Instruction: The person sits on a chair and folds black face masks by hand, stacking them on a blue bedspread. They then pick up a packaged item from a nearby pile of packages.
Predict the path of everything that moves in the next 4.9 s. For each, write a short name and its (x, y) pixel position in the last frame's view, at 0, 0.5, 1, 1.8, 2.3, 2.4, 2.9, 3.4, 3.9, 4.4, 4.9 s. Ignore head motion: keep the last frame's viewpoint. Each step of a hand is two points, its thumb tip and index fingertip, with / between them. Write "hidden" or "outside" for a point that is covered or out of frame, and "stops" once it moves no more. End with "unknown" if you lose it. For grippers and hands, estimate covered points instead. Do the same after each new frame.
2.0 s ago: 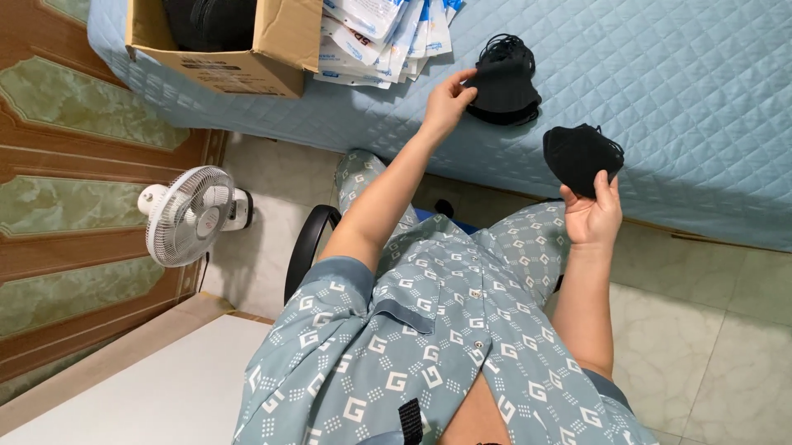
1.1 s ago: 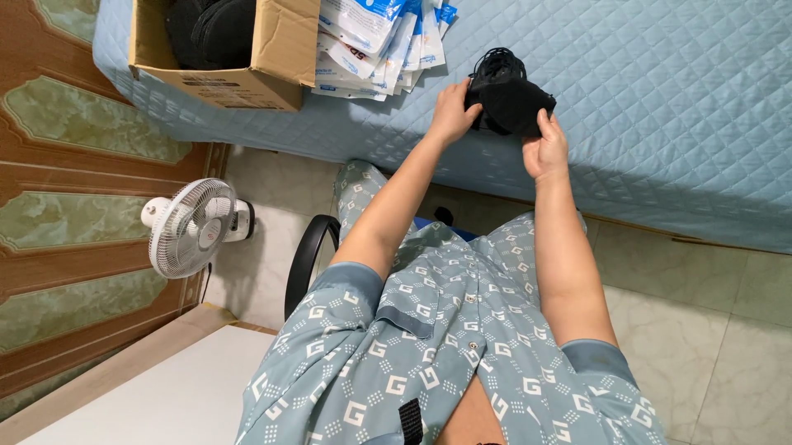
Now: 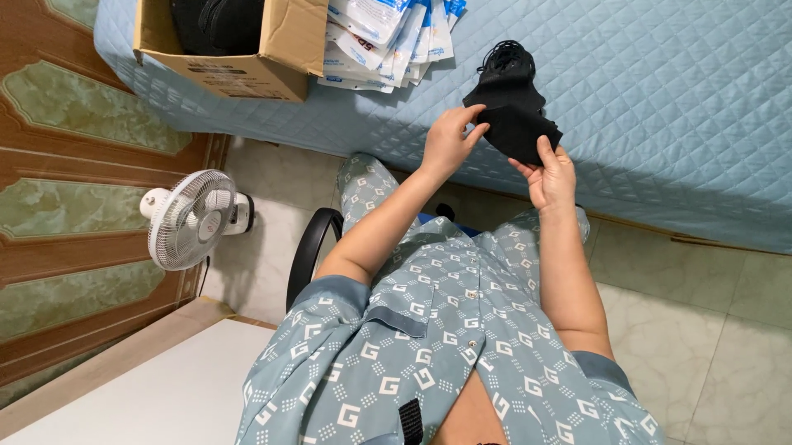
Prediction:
stack of black face masks: (506, 82) (506, 82) (506, 82) (506, 82) (506, 82) (506, 82) (506, 82) (506, 82) (506, 82) (506, 82) (522, 94)
black face mask: (521, 135) (518, 141) (573, 140) (549, 140) (533, 141) (529, 145) (537, 145) (539, 148) (572, 157) (517, 98) (516, 108)
black face mask: (517, 130) (515, 135) (521, 56) (518, 92) (518, 92) (518, 92) (518, 92) (518, 92) hidden hidden hidden
black face mask: hidden hidden (573, 140) (549, 140) (534, 141) (529, 145) (537, 143) (537, 144) (516, 94) hidden hidden
left hand: (486, 123)/(484, 107) (477, 125)/(479, 124) (479, 71)/(481, 60) (498, 106)/(497, 95) (507, 124)/(506, 119) (500, 131)/(501, 126) (512, 133)/(518, 119) (519, 129)/(519, 125) (483, 90)/(486, 80) (481, 89)/(488, 75) (500, 98)/(481, 94)
right hand: (543, 134)/(540, 141) (544, 142)/(538, 147) (596, 152)/(591, 147) (580, 149)/(568, 143) (560, 143)/(550, 144) (556, 145)/(548, 146) (564, 149)/(556, 150) (563, 152)/(557, 154) (589, 163)/(589, 152) (541, 96)/(539, 84) (524, 112)/(550, 97)

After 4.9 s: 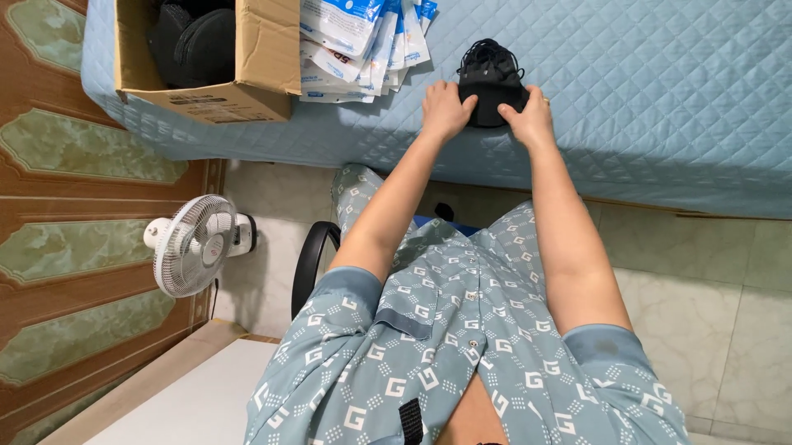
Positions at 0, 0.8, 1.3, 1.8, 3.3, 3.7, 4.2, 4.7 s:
stack of black face masks: (490, 89) (476, 91) (456, 110) (436, 160) (424, 192) (365, 144) (406, 165) (363, 161)
left hand: (475, 94)/(457, 92) (465, 105)/(461, 79) (472, 127)/(445, 99) (458, 159)/(456, 122) (441, 185)/(444, 156) (395, 135)/(385, 109) (439, 168)/(436, 138) (423, 175)/(415, 130)
right hand: (501, 105)/(527, 87) (486, 114)/(504, 78) (471, 124)/(457, 124) (465, 172)/(468, 123) (448, 188)/(455, 162) (468, 163)/(478, 127) (464, 163)/(470, 127) (438, 156)/(432, 138)

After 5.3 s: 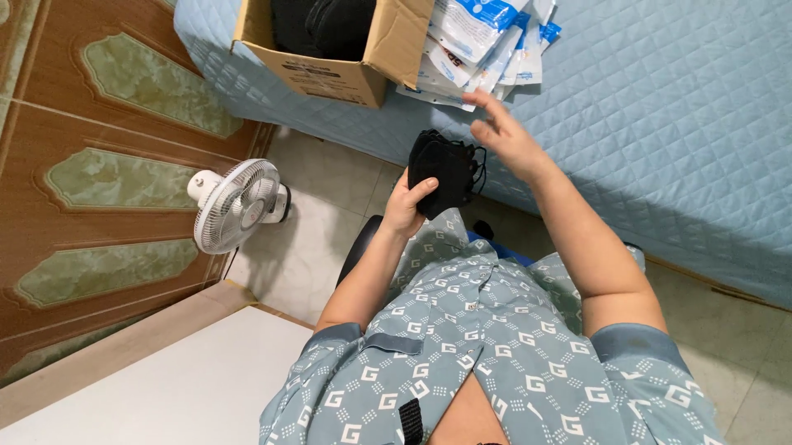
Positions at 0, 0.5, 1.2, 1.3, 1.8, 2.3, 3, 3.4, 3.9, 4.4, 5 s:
stack of black face masks: (442, 173) (411, 180) (444, 182) (453, 183) (512, 175) (523, 196) (516, 195) (518, 189) (514, 189) (516, 176) (520, 165)
blue and white plastic mask package: (474, 21) (488, 6) (539, 28) (548, 44) (547, 85) (531, 96) (579, 114) (588, 118) (591, 121) (586, 126) (576, 128)
left hand: (437, 179)/(431, 161) (403, 188)/(399, 166) (436, 189)/(435, 166) (445, 191)/(444, 167) (506, 179)/(504, 122) (520, 205)/(535, 143) (514, 203)/(529, 142) (523, 188)/(529, 139) (521, 186)/(530, 141) (532, 165)/(522, 139) (528, 161)/(525, 127)
right hand: (469, 125)/(461, 95) (457, 62)/(456, 43) (558, 66)/(541, 74) (568, 86)/(557, 80) (535, 148)/(537, 131) (547, 158)/(548, 147) (564, 165)/(557, 153) (564, 172)/(576, 150) (559, 175)/(563, 155) (544, 177)/(542, 151) (542, 181)/(539, 150)

